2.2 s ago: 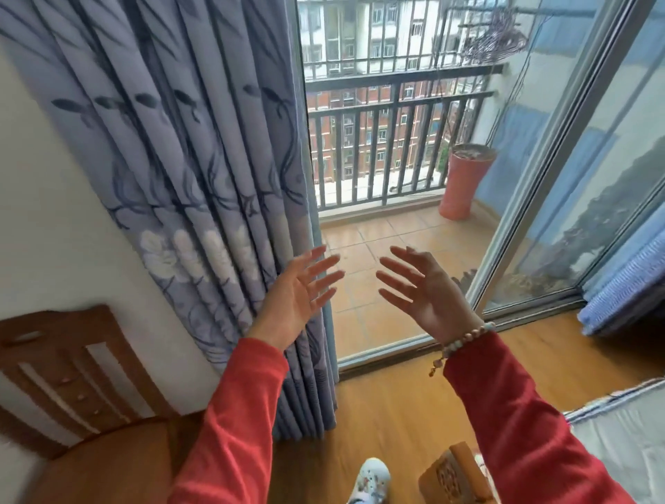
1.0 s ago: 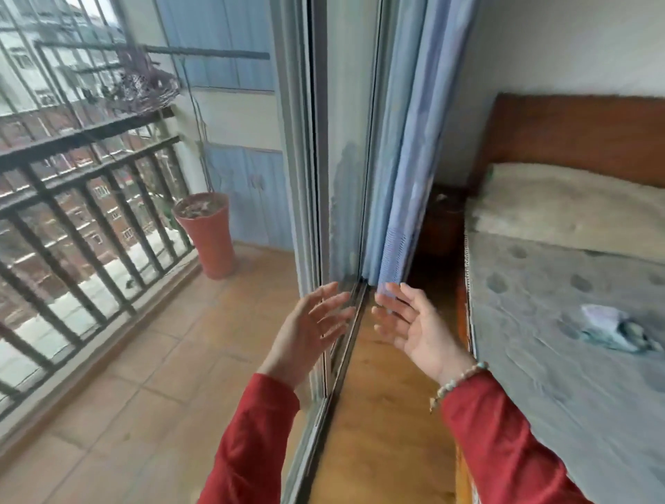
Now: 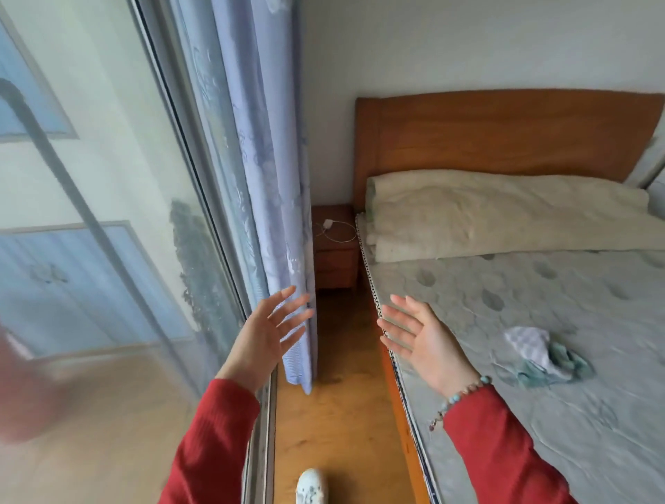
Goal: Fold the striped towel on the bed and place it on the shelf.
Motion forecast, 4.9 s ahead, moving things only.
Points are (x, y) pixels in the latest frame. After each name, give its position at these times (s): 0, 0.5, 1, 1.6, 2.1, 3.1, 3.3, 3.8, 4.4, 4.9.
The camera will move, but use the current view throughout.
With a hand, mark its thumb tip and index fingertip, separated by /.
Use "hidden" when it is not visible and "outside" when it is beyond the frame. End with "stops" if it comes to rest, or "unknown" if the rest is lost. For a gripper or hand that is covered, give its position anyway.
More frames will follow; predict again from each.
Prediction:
pink and white striped towel: (532, 346) (532, 346) (532, 346) (532, 346) (532, 346) (508, 331) (501, 317) (497, 300) (518, 262) (474, 310)
left hand: (280, 299)/(296, 288) (335, 197)/(349, 195) (427, 181)/(436, 183) (545, 210)/(554, 216) (577, 287)/(576, 291) (508, 312)/(512, 312) (495, 306)/(497, 304) (486, 284)/(485, 274) (495, 246)/(500, 244) (449, 292)/(452, 293)
right hand: (407, 300)/(390, 297) (426, 218)/(415, 218) (488, 210)/(478, 208) (589, 244)/(581, 244) (595, 310)/(589, 309) (512, 319)/(514, 325) (507, 314)/(510, 318) (504, 306)/(511, 308) (537, 276)/(541, 274) (480, 328)/(487, 337)

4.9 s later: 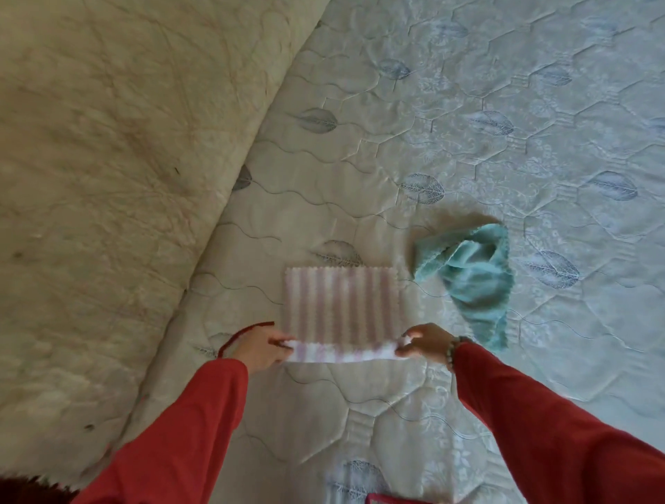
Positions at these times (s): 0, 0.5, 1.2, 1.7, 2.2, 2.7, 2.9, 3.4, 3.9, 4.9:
pink and white striped towel: (343, 315) (341, 298) (341, 292) (344, 294) (314, 268) (303, 281) (309, 291) (309, 291) (324, 292) hidden
left hand: (291, 355)/(295, 345) (286, 288)/(286, 286) (290, 273)/(274, 267) (338, 310)/(329, 285) (296, 269)/(304, 274) (278, 272)/(281, 288) (297, 293)/(295, 267) (294, 287)/(282, 276) (319, 279)/(325, 294) unknown
right hand: (396, 355)/(402, 339) (389, 281)/(395, 281) (381, 269)/(400, 279) (371, 300)/(376, 304) (303, 293)/(308, 286) (300, 288)/(306, 279) (320, 284)/(325, 261) (323, 284)/(335, 268) (332, 277)/(331, 291) unknown

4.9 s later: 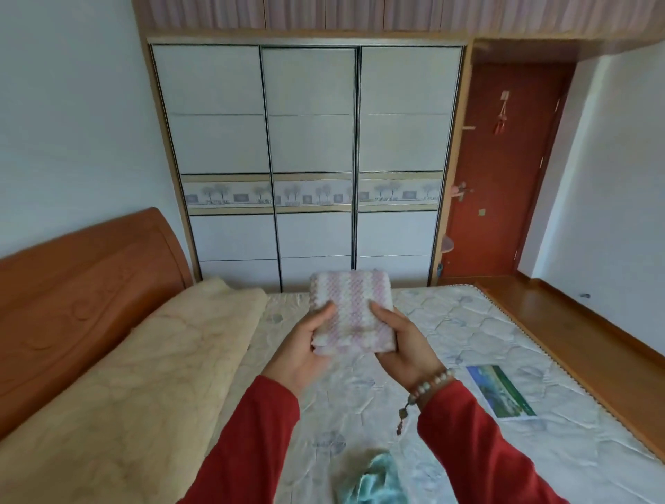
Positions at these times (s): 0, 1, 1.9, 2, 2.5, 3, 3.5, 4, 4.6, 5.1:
pink and white striped towel: (351, 311) outside hidden hidden hidden hidden outside outside outside outside
left hand: (338, 305)/(354, 300) outside unknown
right hand: (367, 305)/(352, 295) outside unknown

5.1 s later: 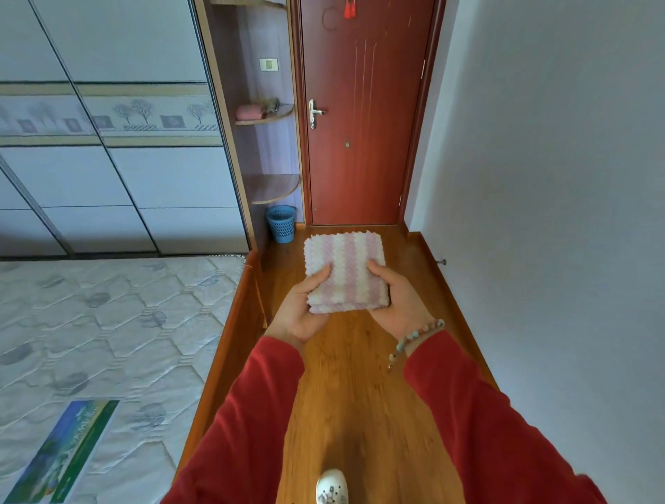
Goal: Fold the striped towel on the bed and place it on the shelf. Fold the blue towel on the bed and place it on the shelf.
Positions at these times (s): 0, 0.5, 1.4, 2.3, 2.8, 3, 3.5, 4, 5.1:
pink and white striped towel: (346, 272) (320, 201) (320, 146) (303, 122) (282, 106) (270, 104) (246, 105) (247, 116) (247, 116)
left hand: (333, 267)/(349, 265) (310, 190)/(320, 190) (316, 135)/(324, 138) (299, 113)/(303, 121) (283, 97)/(286, 96) (272, 92)/(272, 94) (248, 95)/(247, 97) (245, 99)/(237, 98) (269, 84)/(264, 83)
right hand: (364, 263)/(355, 258) (331, 185)/(326, 188) (327, 133)/(322, 136) (309, 108)/(305, 112) (289, 95)/(283, 99) (276, 92)/(269, 95) (248, 92)/(246, 95) (249, 96)/(245, 97) (249, 79)/(250, 82)

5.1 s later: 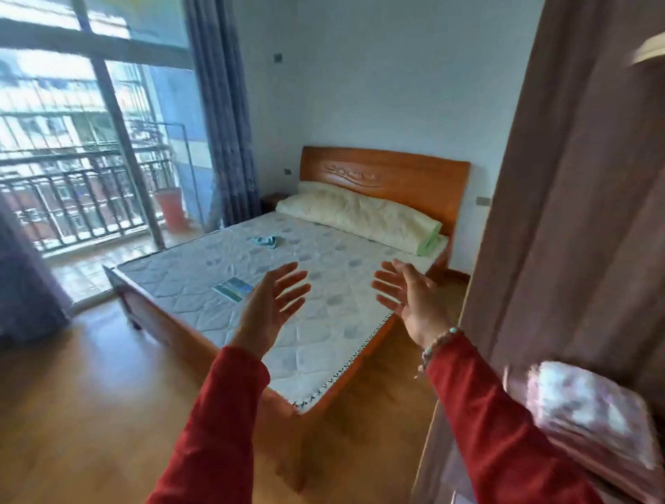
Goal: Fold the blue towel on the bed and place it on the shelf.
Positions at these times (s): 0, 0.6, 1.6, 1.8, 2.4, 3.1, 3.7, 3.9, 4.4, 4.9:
left hand: (287, 270)/(301, 265) outside/(4, 300) outside outside outside outside outside outside/(2, 179) (38, 166)/(45, 166) (97, 155)/(103, 155)
right hand: (393, 264)/(380, 267) (135, 272)/(124, 275) (10, 235)/(4, 240) (12, 233)/(6, 238) (3, 206)/outside (39, 187)/(34, 191) (39, 174)/(35, 177) (44, 173)/(40, 174) (75, 163)/(72, 164) (120, 156)/(119, 157)

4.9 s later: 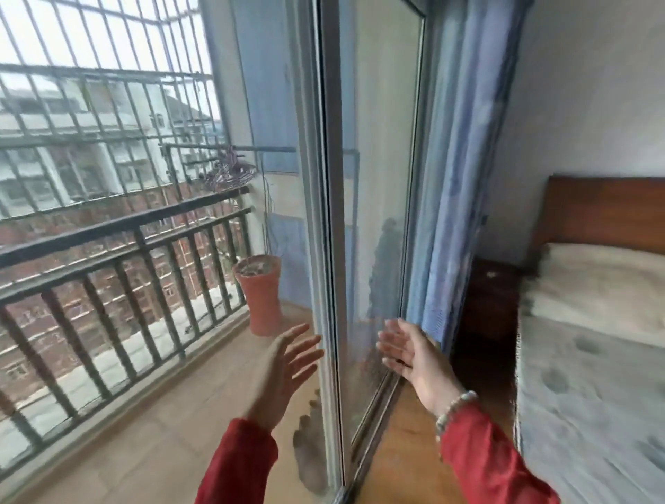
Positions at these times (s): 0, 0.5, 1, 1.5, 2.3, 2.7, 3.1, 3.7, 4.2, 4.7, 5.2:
left hand: (290, 335)/(309, 327) (377, 266)/(391, 262) (438, 242)/(449, 240) (485, 223)/(496, 220) (618, 230)/(626, 234) outside outside outside outside outside outside
right hand: (397, 325)/(384, 326) (454, 272)/(442, 273) (505, 253)/(496, 254) (545, 232)/(538, 234) (659, 247)/(653, 248) outside outside outside outside outside outside

